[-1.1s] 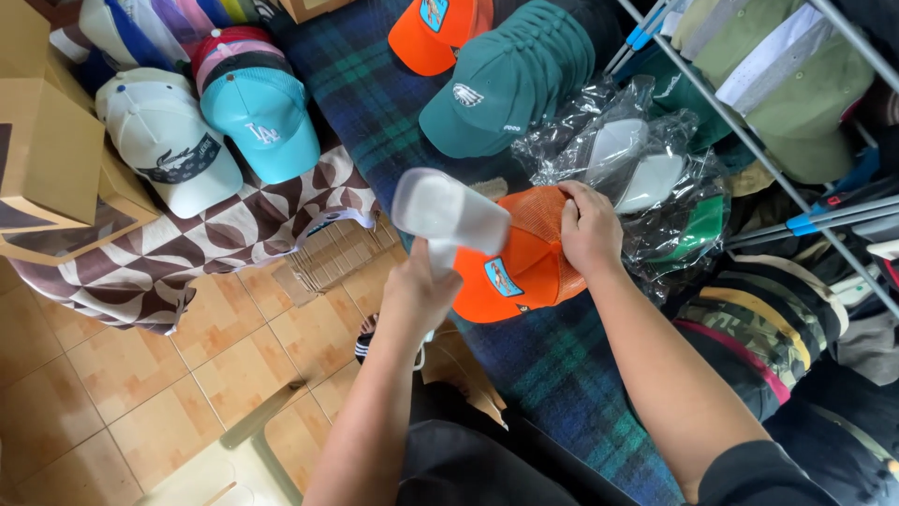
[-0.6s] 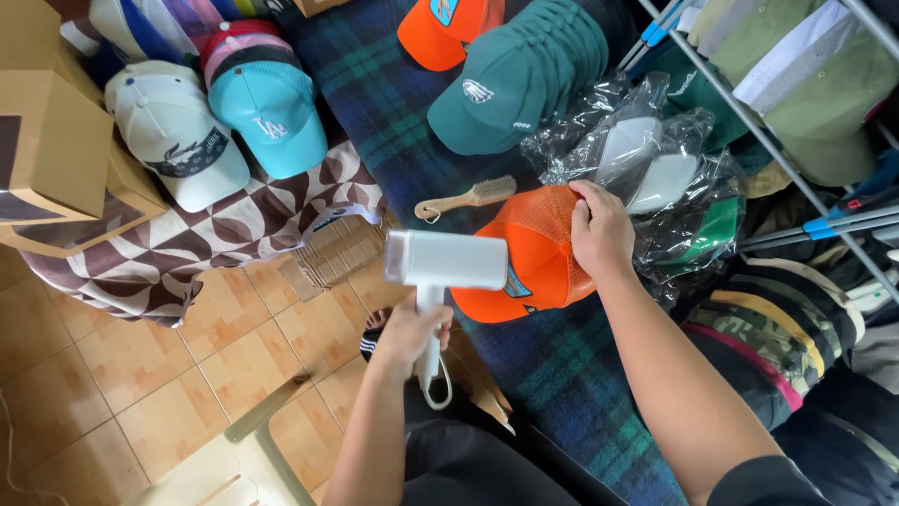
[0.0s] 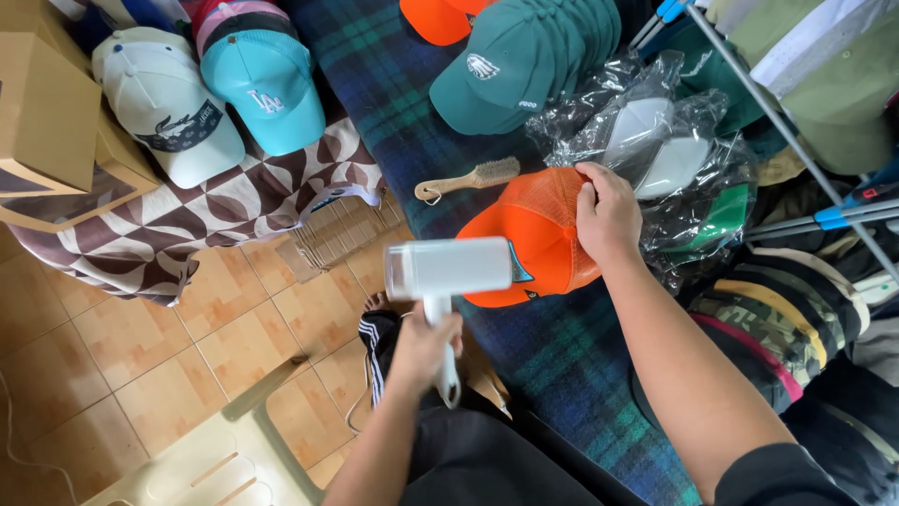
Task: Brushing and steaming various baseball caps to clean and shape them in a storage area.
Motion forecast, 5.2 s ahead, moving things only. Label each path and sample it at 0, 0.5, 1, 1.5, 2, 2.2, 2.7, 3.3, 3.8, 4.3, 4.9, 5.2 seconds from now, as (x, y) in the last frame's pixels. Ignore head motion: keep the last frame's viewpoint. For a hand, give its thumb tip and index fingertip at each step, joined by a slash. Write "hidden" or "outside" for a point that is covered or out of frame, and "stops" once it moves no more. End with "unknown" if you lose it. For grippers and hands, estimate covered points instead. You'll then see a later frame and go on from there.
white handheld garment steamer: (448, 271) (444, 274) (438, 212) (482, 336) (453, 300) (448, 273) (457, 288) (457, 289) (441, 259) (445, 184) (455, 284) (501, 338)
left hand: (460, 322)/(455, 324) (460, 317)/(447, 310) (445, 264)/(431, 246) (489, 355)/(465, 338) (485, 343)/(486, 347) (485, 324)/(483, 322) (498, 338)/(492, 330) (500, 338)/(495, 331) (468, 312)/(467, 311) (449, 243)/(448, 235) (485, 333)/(479, 330) (547, 374)/(539, 373)

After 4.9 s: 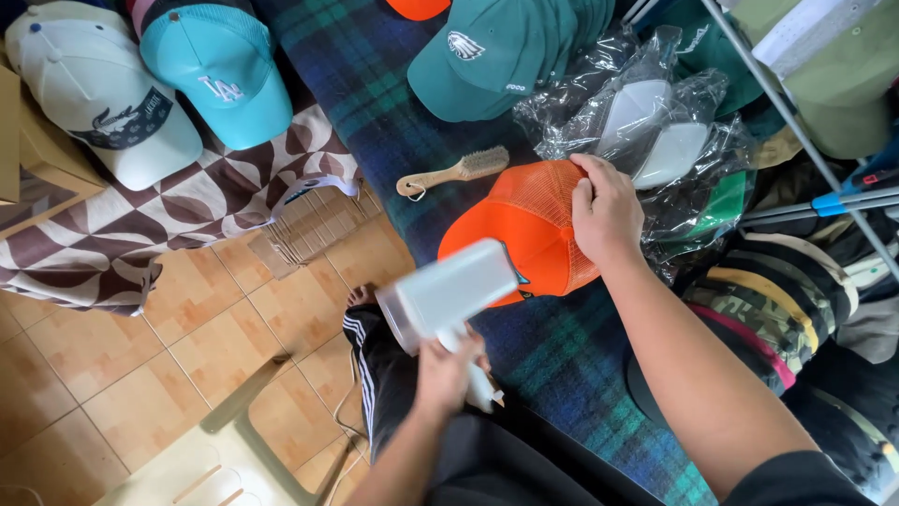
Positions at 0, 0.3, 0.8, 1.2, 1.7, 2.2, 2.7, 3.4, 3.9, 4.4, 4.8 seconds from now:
white handheld garment steamer: (448, 297) (501, 350) (465, 353) (562, 303) (646, 359) (597, 343) (616, 322) stops
orange mesh trucker cap with blue patch: (525, 228) (519, 231) (534, 226) (534, 226) (534, 226) (534, 226) (537, 222) (569, 316) (542, 348) (517, 282) (503, 279)
left hand: (480, 341)/(474, 337) (546, 380)/(537, 378) (485, 394)/(476, 373) (548, 352)/(525, 324) (600, 407)/(628, 372) (496, 162)/(510, 160) (522, 167)/(532, 146) (495, 277)/(506, 261) (476, 318)/(479, 307) (475, 238)/(470, 243) (474, 228)/(467, 251)
right hand: (586, 180)/(572, 159) (586, 179)/(573, 159) (578, 362)/(560, 350) (576, 407)/(575, 351) (600, 370)/(595, 348) (580, 340)/(569, 341) (559, 304)/(576, 293) (663, 346)/(640, 332) (628, 339)/(613, 333) (595, 266)/(582, 263) (577, 286)/(565, 280)

